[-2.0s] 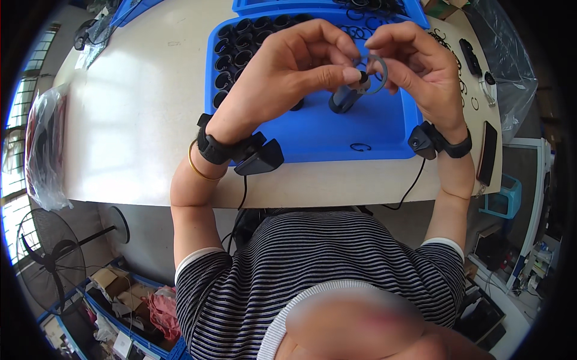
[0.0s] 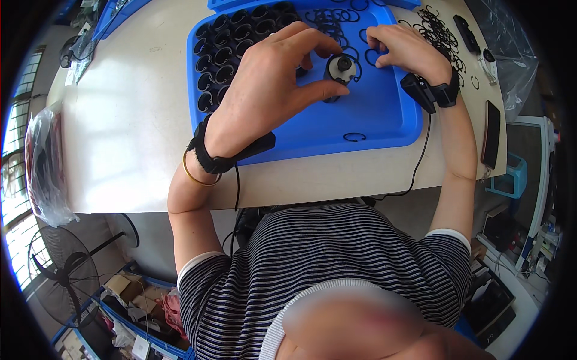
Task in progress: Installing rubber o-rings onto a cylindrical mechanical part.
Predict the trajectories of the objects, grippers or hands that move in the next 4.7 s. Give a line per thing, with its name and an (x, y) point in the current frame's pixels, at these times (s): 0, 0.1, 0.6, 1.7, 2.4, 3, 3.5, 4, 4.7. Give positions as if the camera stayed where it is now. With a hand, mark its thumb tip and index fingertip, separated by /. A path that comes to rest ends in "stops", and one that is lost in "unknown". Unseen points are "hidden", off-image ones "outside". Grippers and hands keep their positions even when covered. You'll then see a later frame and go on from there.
black retaining ring: (375, 57) (375, 57) (380, 59) (380, 40) (354, 54) (347, 49) (344, 62) (343, 67) (341, 68)
left hand: (335, 91)/(338, 53) (335, 91)/(336, 52) (331, 89)/(335, 52) (328, 73)/(331, 37) (327, 61)/(324, 56) (340, 85)/(336, 20) (331, 84)/(343, 41) (329, 86)/(343, 50) (328, 86)/(342, 50)
right hand: (381, 61)/(378, 44) (380, 60)/(379, 43) (382, 53)/(389, 43) (370, 35)/(382, 25) (381, 37)/(379, 47) (373, 41)/(374, 51) (376, 22)/(372, 18) (370, 64)/(369, 57) (365, 69)/(365, 60)

